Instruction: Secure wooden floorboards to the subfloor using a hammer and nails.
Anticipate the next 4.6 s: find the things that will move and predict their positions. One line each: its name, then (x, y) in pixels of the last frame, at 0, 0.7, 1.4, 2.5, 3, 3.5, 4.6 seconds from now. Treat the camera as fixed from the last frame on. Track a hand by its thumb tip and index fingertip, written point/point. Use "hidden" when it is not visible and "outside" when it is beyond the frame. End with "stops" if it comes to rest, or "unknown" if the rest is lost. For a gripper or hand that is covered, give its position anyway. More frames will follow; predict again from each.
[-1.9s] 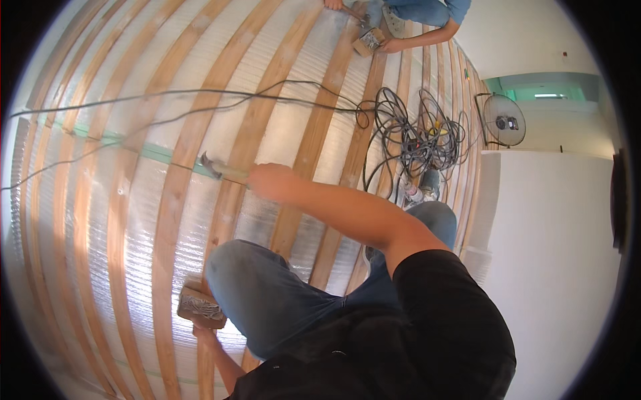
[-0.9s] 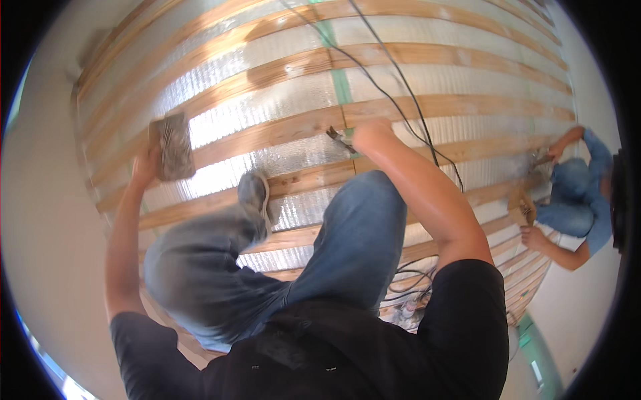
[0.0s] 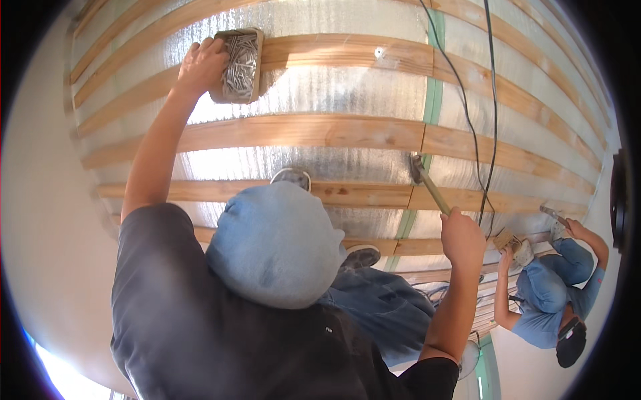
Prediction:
claw hammer with pale handle: (428, 183) (428, 189) (424, 202) (398, 94) (394, 95) (388, 98) (421, 106)
left hand: (221, 66)/(222, 63) (211, 54)/(219, 49) (376, 50)/(374, 46) (369, 46)/(377, 37) (360, 46)/(372, 35) (361, 45)/(372, 37) (311, 34)/(321, 23)
right hand: (444, 216)/(454, 223) (435, 221)/(441, 227) (418, 235)/(423, 241) (394, 131)/(387, 140) (388, 133)/(379, 142) (387, 135)/(382, 141) (405, 140)/(396, 152)

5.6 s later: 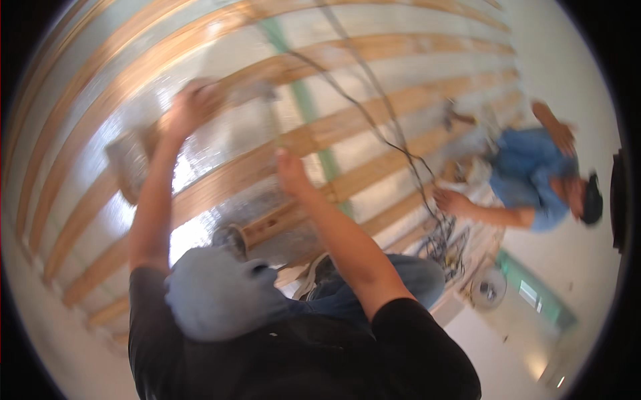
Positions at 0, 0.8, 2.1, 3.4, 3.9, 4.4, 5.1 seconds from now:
claw hammer with pale handle: (274, 120) (261, 116) (258, 104) (247, 122) (233, 119) (278, 92) (264, 107)
left hand: (189, 104)/(188, 91) (225, 92)/(221, 87) (203, 82)/(206, 73) (204, 86)/(206, 74) (198, 84)/(201, 74) (197, 89)/(199, 80) (197, 83)/(200, 74)
right hand: (262, 152)/(263, 166) (272, 153)/(272, 171) (270, 143)/(276, 161) (261, 159)/(273, 168) (257, 154)/(268, 172) (278, 142)/(278, 162) (275, 136)/(281, 153)

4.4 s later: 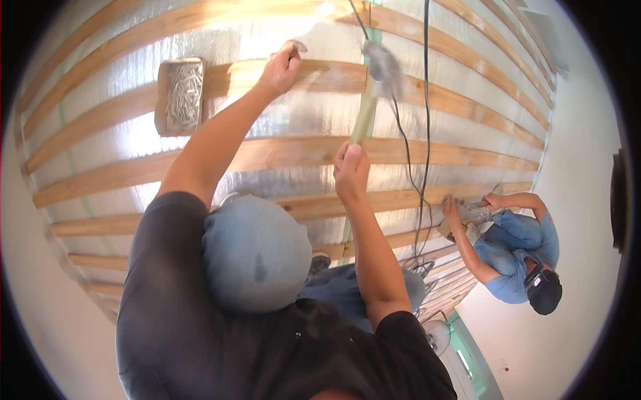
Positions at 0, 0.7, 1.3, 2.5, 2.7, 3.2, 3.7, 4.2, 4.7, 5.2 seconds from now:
claw hammer with pale handle: (369, 105) (338, 105) (338, 108) (349, 95) (359, 106) (358, 109) (354, 113) (348, 114) (365, 43) (350, 34)
cardboard box of nails: (180, 97) (180, 97) (180, 97) (180, 97) (190, 89) (178, 33) (187, 38) (178, 34) stops
left hand: (294, 57)/(300, 49) (298, 52)/(304, 45) (269, 88)/(265, 58) (137, 121)/(134, 110) (166, 92)/(165, 87) (169, 29)/(167, 24) (180, 32)/(179, 34) (323, 3)/outside (329, 6)/(328, 4) (331, 8)/(329, 5)
right hand: (348, 146)/(336, 162) (335, 135)/(329, 152) (343, 141)/(336, 154) (363, 122)/(366, 134) (369, 138)/(371, 149) (371, 142)/(372, 155) (362, 149)/(365, 162) (353, 150)/(355, 164) (361, 75)/(352, 94) (346, 70)/(332, 82)

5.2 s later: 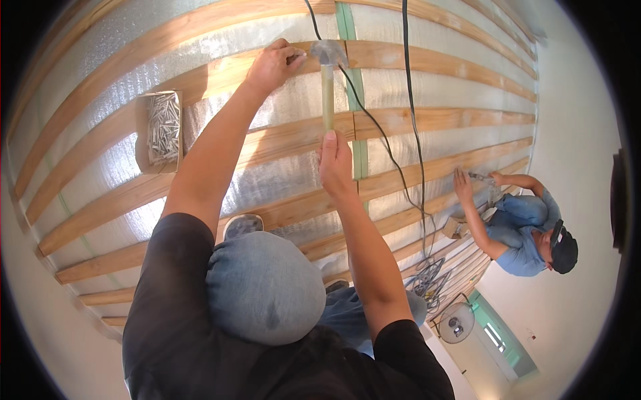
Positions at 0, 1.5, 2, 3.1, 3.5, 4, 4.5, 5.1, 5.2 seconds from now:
claw hammer with pale handle: (327, 90) (325, 90) (331, 115) (356, 123) (346, 119) (349, 119) (345, 113) (401, 59) (373, 70)
thin black power cable: (381, 130) (381, 130) (381, 130) (381, 130) (381, 130) (381, 130) (381, 130) (412, 80) (413, 106)
left hand: (303, 58)/(301, 54) (286, 48)/(292, 35) (240, 70)/(231, 50) (208, 85)/(201, 73) (174, 104)/(169, 102) (185, 93)/(181, 90) (301, 54)/(298, 49) stops
right hand: (330, 134)/(319, 145) (322, 121)/(316, 139) (332, 153)/(326, 165) (353, 150)/(343, 167) (343, 148)/(335, 163) (348, 148)/(340, 164) (347, 146)/(338, 160) (405, 80)/(392, 98) (379, 98)/(372, 117)

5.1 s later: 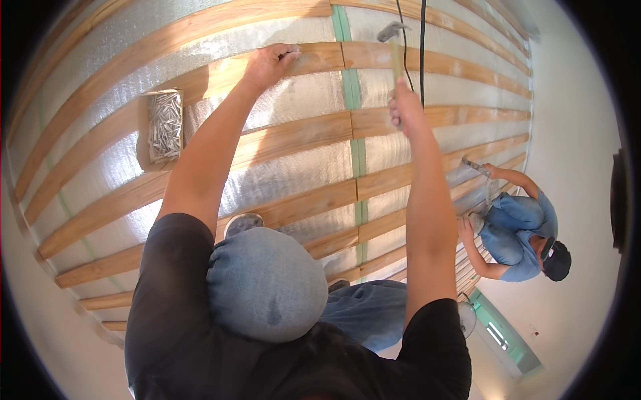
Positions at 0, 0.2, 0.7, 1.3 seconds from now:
claw hammer with pale handle: (397, 58) (370, 69) (334, 90) (326, 89)
thin black power cable: (409, 78) (410, 103) (384, 129) (384, 129)
right hand: (402, 78)/(390, 96) (377, 96)/(370, 115) (333, 132)/(327, 148) (323, 129)/(318, 141)

